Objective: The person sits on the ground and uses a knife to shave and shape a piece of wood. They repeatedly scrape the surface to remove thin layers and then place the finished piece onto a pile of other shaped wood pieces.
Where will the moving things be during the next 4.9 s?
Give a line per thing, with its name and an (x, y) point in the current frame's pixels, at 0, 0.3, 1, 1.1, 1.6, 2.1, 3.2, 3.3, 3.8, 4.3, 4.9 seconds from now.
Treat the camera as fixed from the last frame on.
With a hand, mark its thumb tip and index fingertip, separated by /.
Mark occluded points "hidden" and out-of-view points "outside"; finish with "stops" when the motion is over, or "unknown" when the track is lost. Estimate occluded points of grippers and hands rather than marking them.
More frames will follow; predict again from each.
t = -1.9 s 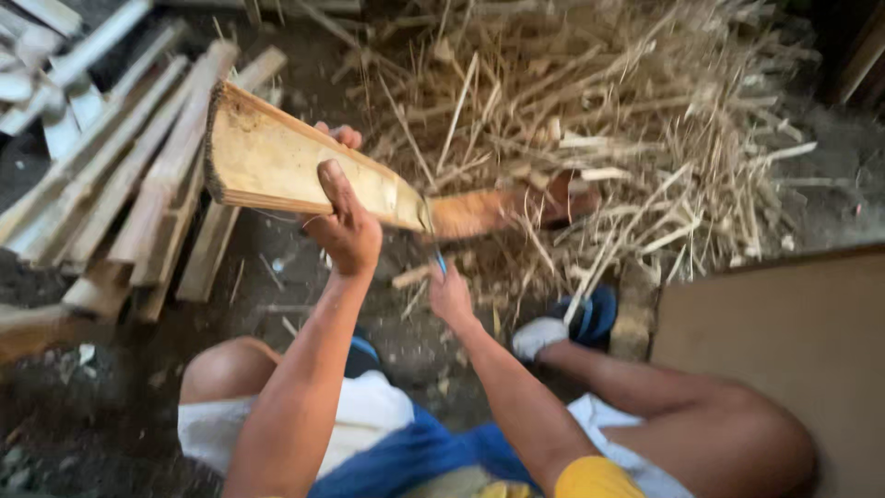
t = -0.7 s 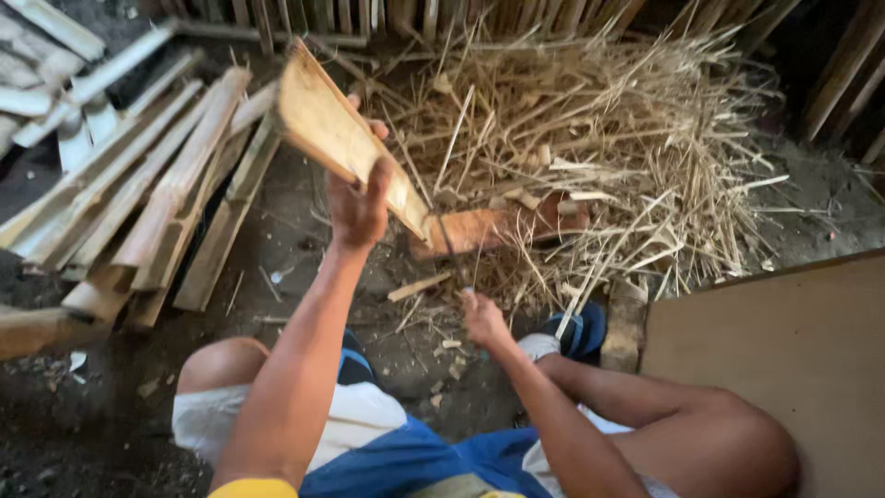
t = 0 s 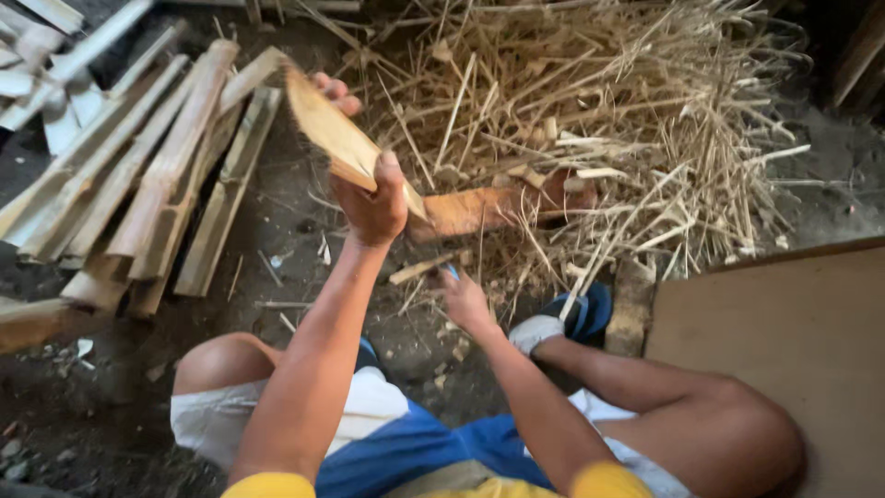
blue-handled machete: (442, 252) (448, 273) (413, 187) (410, 173) (421, 216) (442, 250) (508, 264) (495, 265) (468, 239) (458, 210) (463, 217)
orange-brown bamboo slat: (359, 155) (344, 157) (365, 149) (363, 141) (353, 143) (362, 145) (351, 166) (337, 160) (329, 163) (310, 200) (317, 194)
left hand: (389, 162)/(372, 134) (383, 136)/(317, 105) (397, 130)/(311, 105) (397, 126)/(313, 106) (387, 146)/(328, 98) (397, 151)/(347, 104) (396, 197)/(380, 168) (392, 197)/(379, 174) (408, 199)/(385, 171) (410, 216)/(392, 194) (421, 219)/(405, 198)
right hand: (446, 276)/(451, 288) (454, 301)/(461, 315) (441, 269)/(436, 284) (440, 279)/(441, 289) (456, 304)/(452, 301) (459, 300)/(463, 310) (500, 297)/(516, 294) (492, 302)/(498, 296) (474, 283)/(484, 274) (454, 237)/(460, 240) (452, 241)/(464, 233)

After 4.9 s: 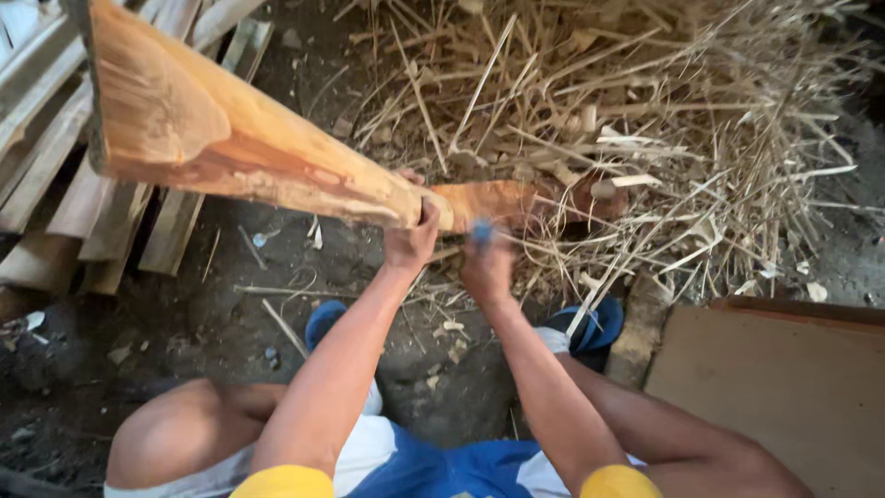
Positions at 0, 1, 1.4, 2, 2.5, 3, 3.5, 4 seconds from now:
blue-handled machete: (480, 208) (478, 133) (452, 218) (438, 202) (356, 217) (299, 218) (252, 201) (283, 200)
orange-brown bamboo slat: (304, 166) (312, 149) (312, 164) (301, 105) (160, 128) hidden hidden hidden
pale pinkish split bamboo piece: (100, 177) (100, 177) (100, 177) (100, 177) (100, 177) outside outside (62, 107)
left hand: (431, 209)/(414, 182) (434, 201)/(424, 184) (434, 210)/(415, 182) (390, 211)/(377, 196) (341, 266)/(342, 262) (149, 218)/(132, 212) (152, 201)/(95, 176) (209, 200)/(164, 200)
right hand: (464, 235)/(479, 226) (477, 232)/(489, 225) (457, 265)/(473, 262) (450, 269)/(462, 270) (389, 272)/(399, 270) (348, 273)/(363, 271) (310, 266)/(325, 266) (321, 261)/(336, 265)

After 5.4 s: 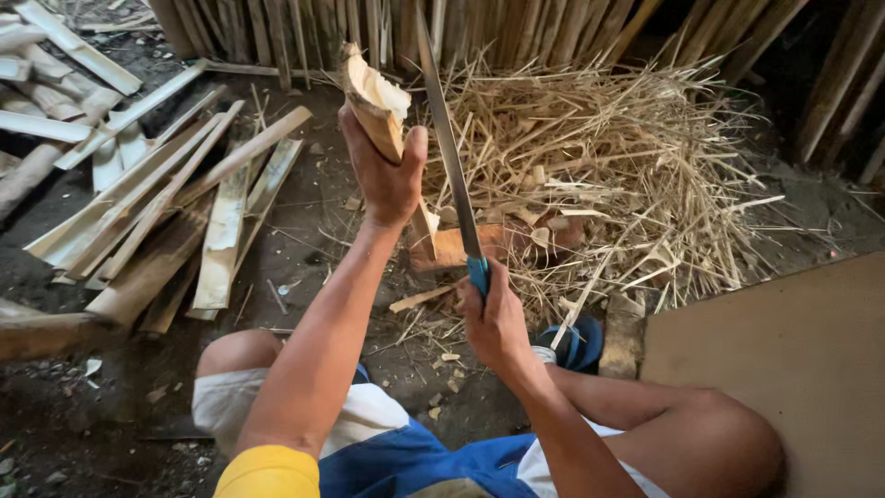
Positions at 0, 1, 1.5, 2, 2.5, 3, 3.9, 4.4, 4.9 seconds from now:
blue-handled machete: (455, 173) (439, 242) (435, 238) (435, 221) (440, 243) (436, 183) (441, 202) (429, 221) (433, 242)
pale pinkish split bamboo piece: (394, 159) (387, 155) (379, 133) (383, 129) (387, 141) (382, 142) (402, 165) (396, 159) (395, 143)
left hand: (419, 130)/(365, 92) (418, 153)/(361, 112) (409, 146)/(349, 107) (407, 147)/(339, 119) (411, 162)/(343, 133) (407, 155)/(335, 120) (419, 188)/(387, 156) (410, 188)/(369, 152) (401, 174)/(361, 137)
right hand: (470, 286)/(480, 266) (452, 280)/(463, 276) (444, 275)/(457, 266) (447, 264)/(461, 255) (446, 284)/(459, 277) (448, 268)/(459, 263) (450, 255)/(463, 238) (443, 268)/(457, 254) (448, 279)/(462, 264)

